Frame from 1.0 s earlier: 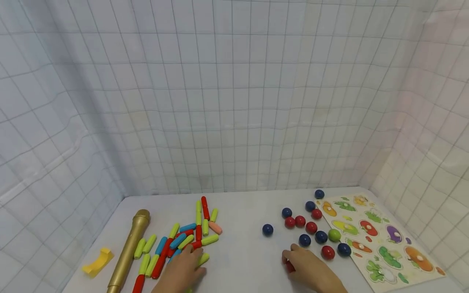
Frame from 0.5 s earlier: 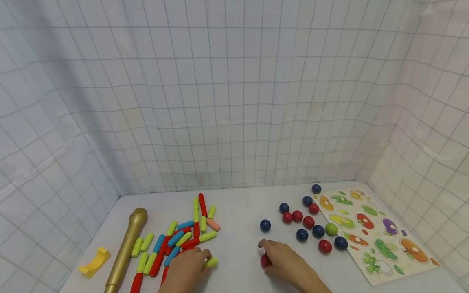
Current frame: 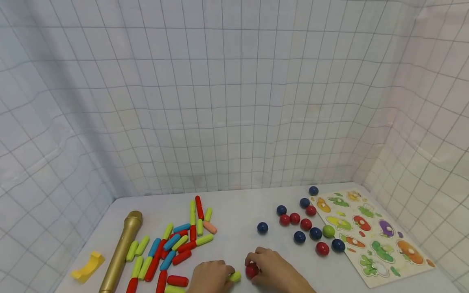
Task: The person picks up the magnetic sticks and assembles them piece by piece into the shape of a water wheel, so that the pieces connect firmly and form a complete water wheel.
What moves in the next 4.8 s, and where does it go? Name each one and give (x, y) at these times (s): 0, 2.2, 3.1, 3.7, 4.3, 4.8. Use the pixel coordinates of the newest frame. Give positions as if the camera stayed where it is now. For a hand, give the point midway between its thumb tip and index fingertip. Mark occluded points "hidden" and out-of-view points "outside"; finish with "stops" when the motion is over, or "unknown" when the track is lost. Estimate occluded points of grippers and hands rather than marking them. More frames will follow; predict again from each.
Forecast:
lime green magnetic stick: (234, 278) (242, 283) (242, 287) (250, 286) (256, 285) (257, 292)
lime green magnetic stick: (174, 290) hidden (232, 276) (234, 279) (237, 283) (236, 290)
red magnetic stick: (177, 281) (177, 281) (177, 281) (185, 273) (193, 266) (220, 269)

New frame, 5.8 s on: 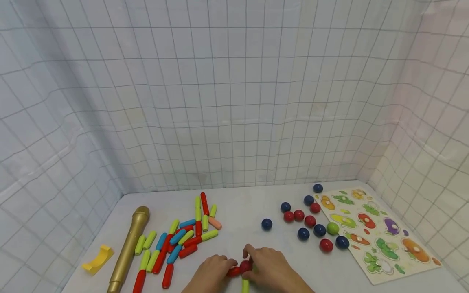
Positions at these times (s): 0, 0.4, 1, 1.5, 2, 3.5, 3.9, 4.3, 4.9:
lime green magnetic stick: (245, 286) (247, 285) (251, 284) (253, 281) (251, 283) hidden hidden (254, 266) hidden
red magnetic stick: (234, 272) (232, 272) (233, 279) (237, 280) (237, 281) (245, 282) (246, 282) (248, 283) (251, 286)
red magnetic stick: (188, 251) (191, 251) (194, 250) (219, 263) (231, 272) (232, 279) (233, 280) (235, 282) (238, 284)
red magnetic stick: (168, 276) hidden hidden hidden hidden hidden (216, 258) (227, 265) (229, 268)
left hand: (227, 276) (191, 253) (185, 256) (211, 268) (223, 275) unknown

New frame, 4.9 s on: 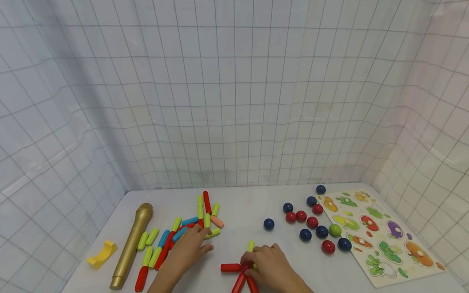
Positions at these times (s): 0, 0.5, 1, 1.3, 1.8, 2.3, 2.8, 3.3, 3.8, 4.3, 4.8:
red magnetic stick: (239, 283) (239, 283) (239, 284) (240, 284) (240, 286) (239, 287) (238, 288) outside stops
red magnetic stick: (231, 267) (231, 267) (230, 268) (231, 270) (230, 273) (228, 277) hidden hidden hidden hidden hidden
red magnetic stick: (198, 240) (201, 240) (211, 246) (217, 249) (230, 257) (231, 260) (235, 265) (226, 254) stops
red magnetic ball: (328, 247) (328, 247) (328, 247) (328, 247) (328, 247) (328, 247) (328, 247) (328, 247) (328, 247) (322, 244) (279, 263)
left hand: (208, 246) (194, 242) (190, 246) (194, 241) (225, 260) (227, 262) (235, 266) (240, 273) stops
right hand: (236, 270) (236, 270) (236, 271) (235, 271) (238, 270) (236, 271) (235, 272) outside (298, 275) (311, 244) (268, 267)

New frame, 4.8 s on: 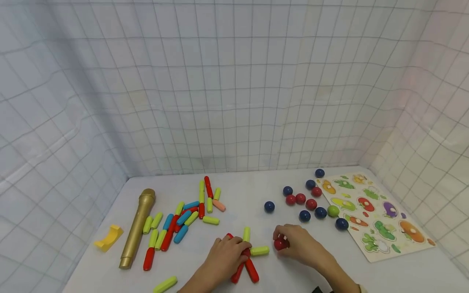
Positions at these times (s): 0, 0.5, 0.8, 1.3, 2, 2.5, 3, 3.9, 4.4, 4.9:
lime green magnetic stick: (246, 235) (246, 235) (249, 235) (251, 235) (252, 237) (255, 237) (257, 238) (261, 248) (262, 253) (261, 253)
lime green magnetic stick: (260, 251) (260, 251) (260, 251) (259, 253) (259, 255) (259, 258) (260, 259) (256, 268) (251, 269) (251, 268)
red magnetic stick: (251, 271) (251, 271) (248, 268) (245, 267) (244, 268) (242, 270) (243, 271) (237, 275) hidden hidden
red magnetic stick: (229, 236) (229, 236) (233, 236) (238, 235) (238, 233) (241, 231) (243, 232) (250, 237) (254, 239) (253, 239)
red magnetic ball: (280, 243) (275, 248) (275, 251) (274, 256) (274, 260) (274, 266) (274, 269) (268, 282) hidden hidden
dark blue magnetic ball: (304, 216) (304, 216) (304, 216) (304, 216) (304, 216) (299, 216) (277, 224) (275, 242) (278, 251) (277, 250)
dark blue magnetic ball: (269, 207) (269, 207) (269, 207) (269, 207) (269, 207) (269, 207) (269, 207) (269, 207) (267, 210) (264, 225)
left hand: (242, 255) (242, 252) (239, 246) (236, 244) (239, 249) (240, 247) (241, 250) (244, 255) (244, 260) (244, 260)
right hand: (269, 248) (263, 253) (263, 256) (262, 260) (299, 215) (289, 217) (268, 226) (263, 232) (258, 214) (256, 227)

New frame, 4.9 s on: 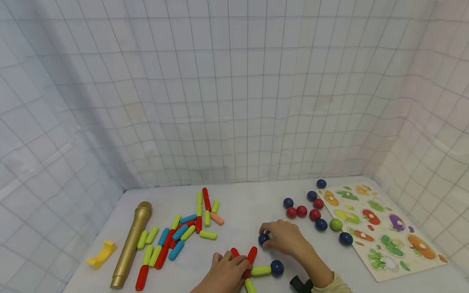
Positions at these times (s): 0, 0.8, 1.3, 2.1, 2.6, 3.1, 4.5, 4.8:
red magnetic ball: (247, 273) (245, 273) (242, 273) (242, 278) (243, 278) (243, 278) (238, 269) (238, 271)
lime green magnetic stick: (261, 270) (261, 276) (256, 285) outside outside outside (240, 291) (240, 291)
lime green magnetic stick: (250, 286) (246, 287) (238, 292) outside hidden hidden hidden hidden
red magnetic stick: (252, 255) (255, 258) (254, 267) (255, 276) (256, 278) (256, 277) (251, 279) (251, 279)
dark blue magnetic ball: (277, 268) (278, 278) (272, 292) outside outside outside outside outside
dark blue magnetic ball: (263, 239) (263, 246) (268, 258) (272, 273) (273, 277) (273, 276) (266, 288) (267, 288)
red magnetic ball: (291, 212) (291, 212) (291, 212) (295, 216) (298, 219) (265, 237) (263, 256) (264, 256)
left hand: (242, 278) (243, 274) (242, 275) (241, 284) (240, 285) (241, 283) (233, 272) (234, 271)
right hand: (255, 241) (255, 248) (260, 253) (281, 221) (287, 219) (258, 236) unknown

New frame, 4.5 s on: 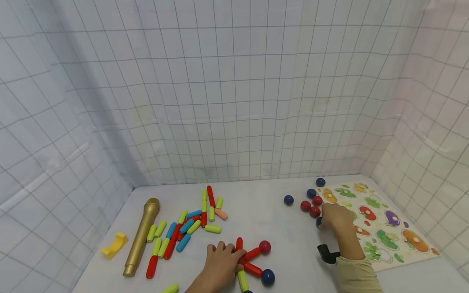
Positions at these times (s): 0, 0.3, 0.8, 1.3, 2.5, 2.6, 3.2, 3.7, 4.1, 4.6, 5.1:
red magnetic ball: (241, 260) (241, 262) (247, 267) (247, 268) (245, 268) (244, 268) (247, 271) (247, 271) (245, 265) (246, 263) (255, 256)
lime green magnetic stick: (243, 280) (243, 280) (245, 286) (246, 287) (243, 289) (243, 289) (241, 292) (240, 292) (241, 285) (243, 281) (251, 274)
lime green magnetic stick: hidden hidden hidden hidden hidden hidden hidden hidden hidden (231, 261) (241, 254)
red magnetic stick: (239, 243) (240, 244) (250, 249) (251, 249) (249, 253) (249, 253) (255, 260) (255, 260) (257, 245) (260, 245) hidden
red magnetic stick: (253, 269) (253, 269) (258, 281) (259, 282) (257, 283) (256, 283) (255, 291) (255, 291) (255, 284) (258, 283) (265, 276)
red magnetic ball: hidden hidden hidden hidden hidden hidden (210, 268) (210, 266) (213, 264) (217, 260) (226, 252)
dark blue magnetic ball: (248, 291) (248, 292) hidden hidden hidden hidden hidden outside outside outside outside
dark blue magnetic ball: (267, 277) (268, 277) (272, 290) (273, 291) outside outside outside outside outside outside (274, 292)
red magnetic ball: (265, 247) (265, 247) (274, 260) (275, 261) (274, 263) (274, 263) (278, 279) (277, 281) hidden hidden hidden
dark blue magnetic ball: hidden (313, 221) (269, 228) (256, 236) (254, 238) (254, 238) (263, 246) (265, 247) (263, 238) (266, 238) (275, 234)
dark blue magnetic ball: (342, 232) (342, 232) (342, 232) (342, 232) (339, 233) (327, 233) (243, 229) (239, 237) (238, 233) (241, 232) (251, 227)
lime green magnetic stick: (171, 289) (171, 289) (171, 289) (171, 289) (171, 289) (171, 289) (171, 289) (171, 289) (171, 289) (177, 281) (182, 274)
left hand: (237, 262) (237, 262) (244, 269) (245, 269) (239, 268) (239, 268) (244, 269) (243, 268) (237, 263) (197, 269) (185, 271)

